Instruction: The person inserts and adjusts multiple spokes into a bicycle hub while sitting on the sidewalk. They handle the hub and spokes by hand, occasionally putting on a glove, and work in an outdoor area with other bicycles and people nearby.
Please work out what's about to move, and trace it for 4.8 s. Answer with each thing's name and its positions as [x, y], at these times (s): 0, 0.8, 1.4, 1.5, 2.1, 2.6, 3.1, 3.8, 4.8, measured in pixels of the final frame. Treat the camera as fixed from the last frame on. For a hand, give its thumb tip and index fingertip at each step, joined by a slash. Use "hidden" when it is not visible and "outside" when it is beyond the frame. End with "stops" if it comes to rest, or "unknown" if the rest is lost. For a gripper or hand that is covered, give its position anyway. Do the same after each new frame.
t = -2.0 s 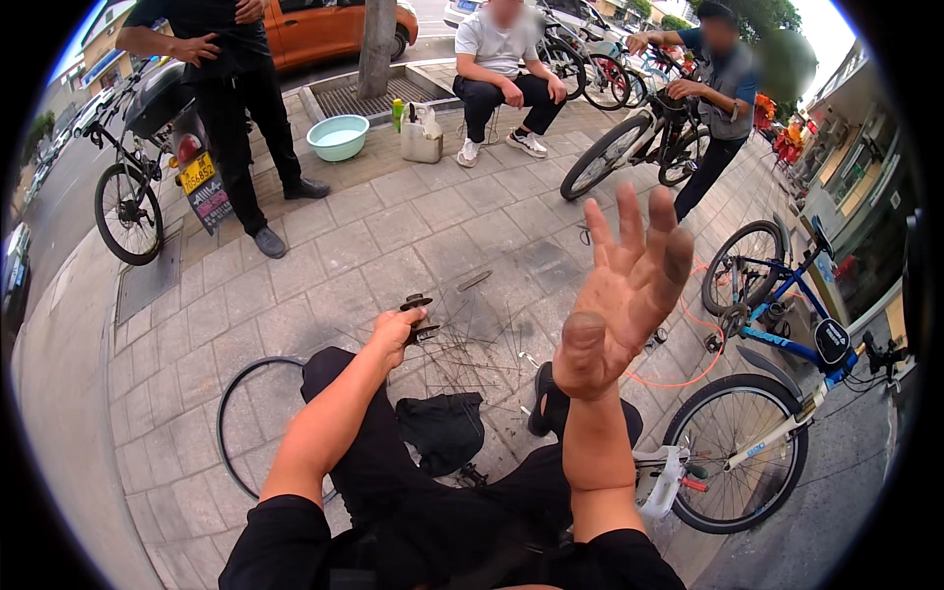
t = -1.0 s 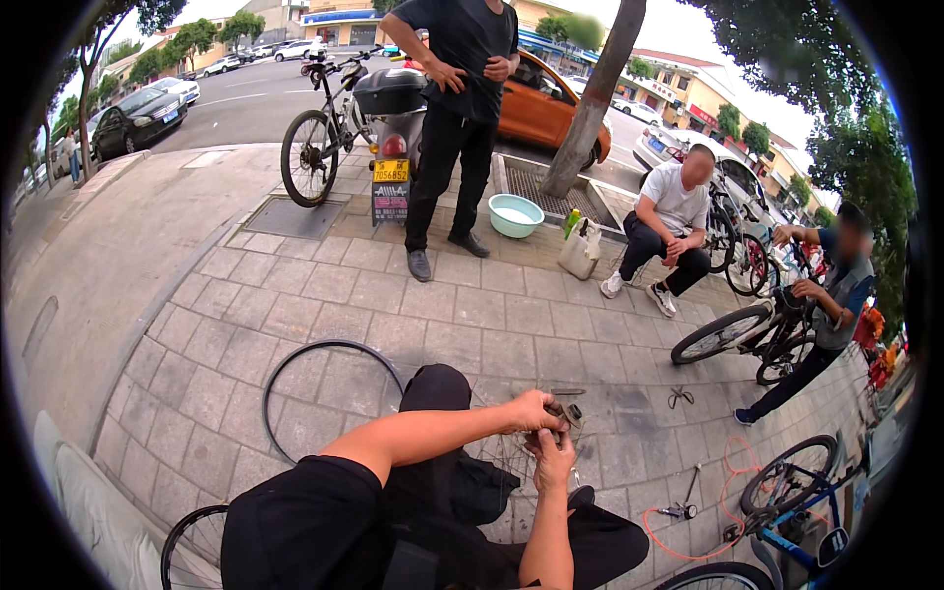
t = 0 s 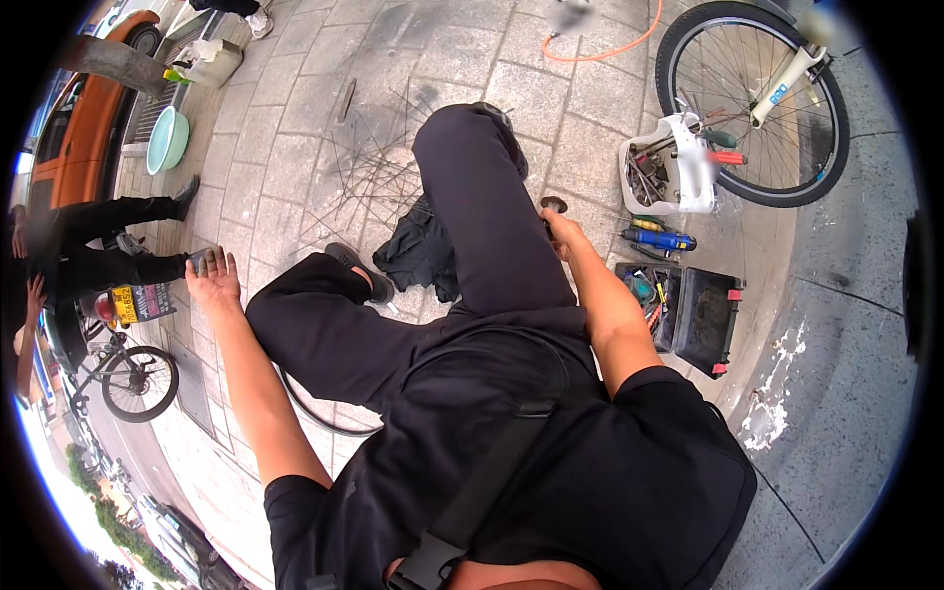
dark grey cloth rag: [417, 251] [417, 251] [427, 237] [420, 238] [416, 258] [414, 242] [376, 219] [405, 223] [363, 168]
thin metal spoke: hidden hidden hidden hidden hidden hidden hidden [380, 154] [393, 182]
left hand: [188, 259]/[203, 253] [324, 187]/[315, 191] [405, 244]/[401, 248] [398, 235]/[394, 240] [409, 229]/[415, 238] [412, 248]/[417, 250] [394, 236]/[394, 224] [400, 228]/[403, 214] [406, 244]/[409, 244]
right hand: [540, 211]/[541, 224] [624, 42]/[625, 48] [428, 104]/[443, 96] [420, 123]/[435, 113] [427, 217]/[427, 224] [432, 184]/[419, 199] [431, 169]/[396, 170] [413, 196]/[414, 190] [372, 162]/[376, 149]

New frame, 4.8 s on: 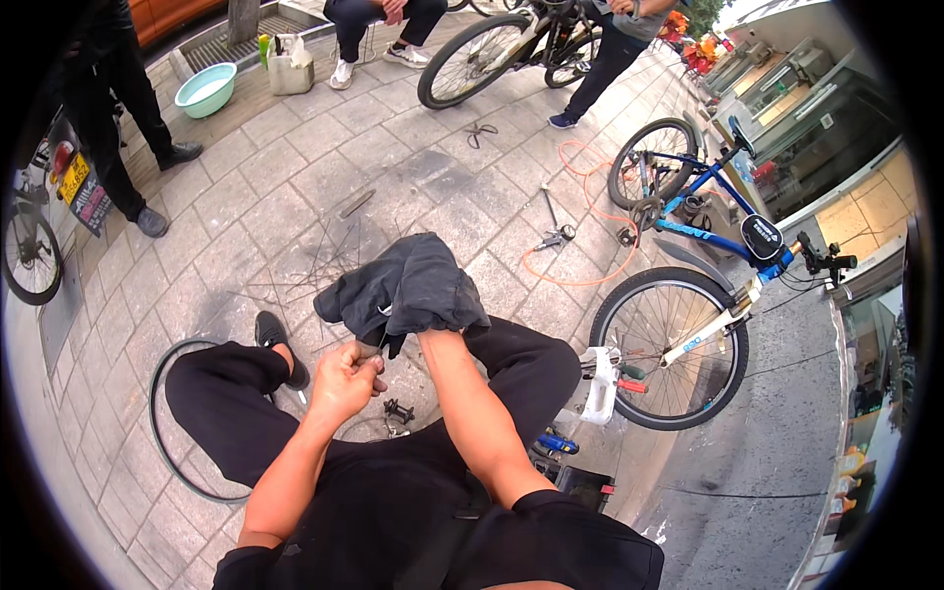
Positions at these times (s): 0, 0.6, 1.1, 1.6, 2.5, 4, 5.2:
dark grey cloth rag: [406, 289] [394, 317] [422, 270] [424, 274] [398, 296] [391, 294] [380, 331]
thin metal spoke: [392, 307] [377, 273] [376, 301] [374, 292] [368, 278] [343, 265] [277, 274]
left hand: [376, 360]/[378, 361] [364, 332]/[372, 336] [351, 358]/[352, 354] [346, 362]/[348, 355] [349, 357]/[350, 350] [359, 342]/[367, 345] [227, 228]/[240, 226]
right hand: [384, 281]/[389, 272] [373, 311]/[377, 303] [404, 251]/[424, 232] [446, 244]/[431, 227] [389, 267]/[389, 248] [342, 279]/[338, 266] [337, 323]/[332, 311]

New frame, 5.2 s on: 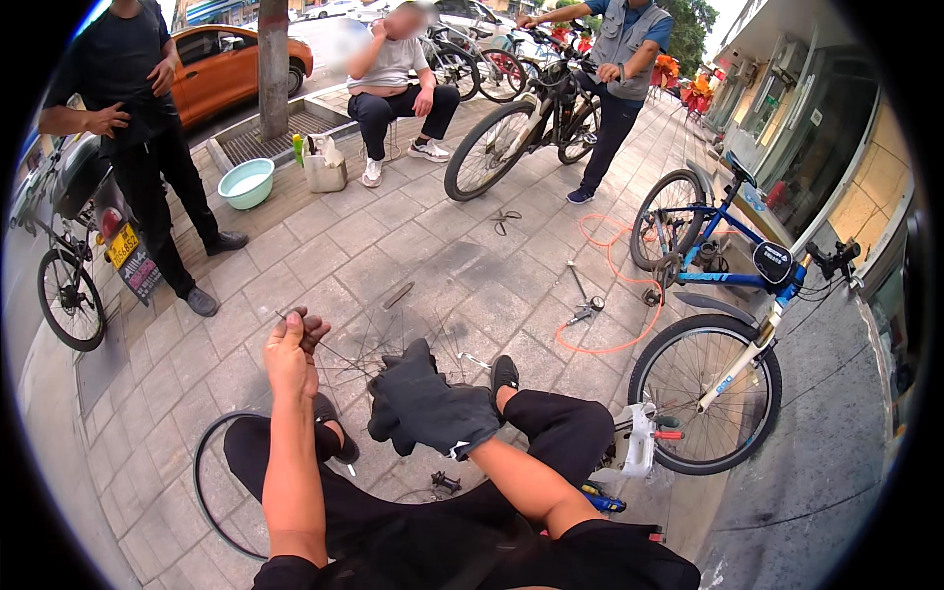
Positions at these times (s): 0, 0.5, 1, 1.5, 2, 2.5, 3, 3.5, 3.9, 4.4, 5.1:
dark grey cloth rag: [428, 404] [462, 376] [408, 399] [432, 398] [453, 437] [434, 402] [443, 414] [446, 414] [434, 432] [433, 437] [449, 427]
thin metal spoke: [336, 354] [331, 326] [344, 327] [376, 362] [326, 339] [341, 348] [343, 354] [342, 355] [343, 343] [350, 347] [359, 357]
left hand: [292, 313]/[303, 312] [269, 273]/[283, 267] [310, 289]/[323, 288] [354, 326]/[366, 322] [275, 286]/[284, 284] [293, 296]/[301, 293] [326, 327]/[327, 329] [339, 340]/[341, 344] [336, 336]/[342, 338] [338, 337]/[349, 331] unknown
right hand: [389, 397]/[385, 388] [428, 378]/[423, 368] [395, 379]/[390, 370] [407, 414]/[393, 387] [443, 433]/[434, 408] [412, 421]/[403, 397] [414, 426]/[406, 404] [420, 426]/[413, 406] [422, 430]/[417, 410] [408, 425]/[404, 406] [421, 422]/[419, 405]

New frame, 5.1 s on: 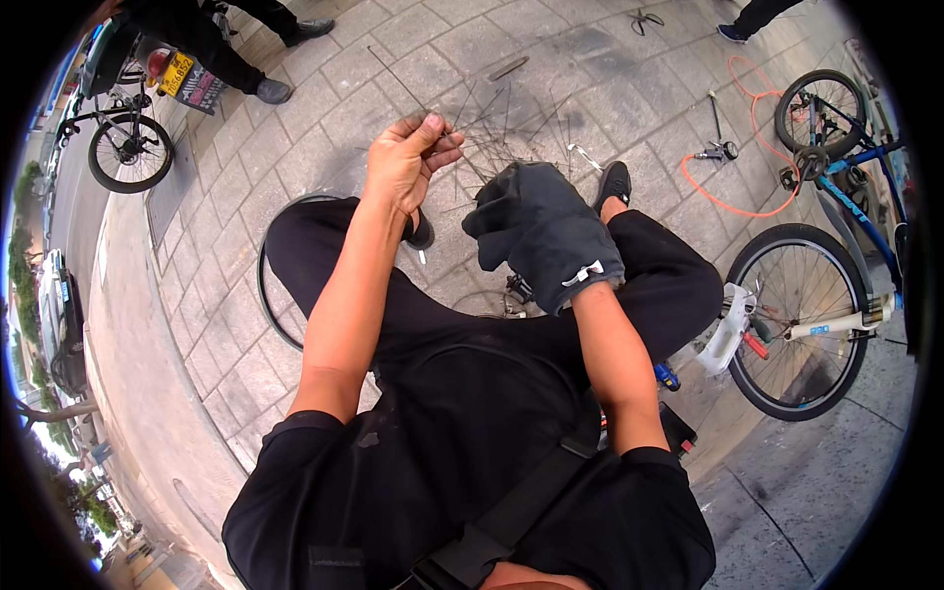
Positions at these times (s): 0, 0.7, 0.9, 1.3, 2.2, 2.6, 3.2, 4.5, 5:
dark grey cloth rag: [543, 233] [517, 167] [491, 170] [516, 134] [502, 200] [528, 169] [521, 212] [503, 218] [534, 188]
thin metal spoke: [439, 124] [450, 138] [450, 159] hidden hidden [461, 107] [431, 143] [474, 126] hidden
right hand: [509, 219]/[511, 195] [479, 143]/[479, 120] [469, 142]/[470, 119] [491, 133]/[494, 111] [484, 184]/[487, 167] [471, 183]/[474, 168] [476, 218]/[476, 204] [479, 205]/[481, 193] [489, 182]/[491, 163]

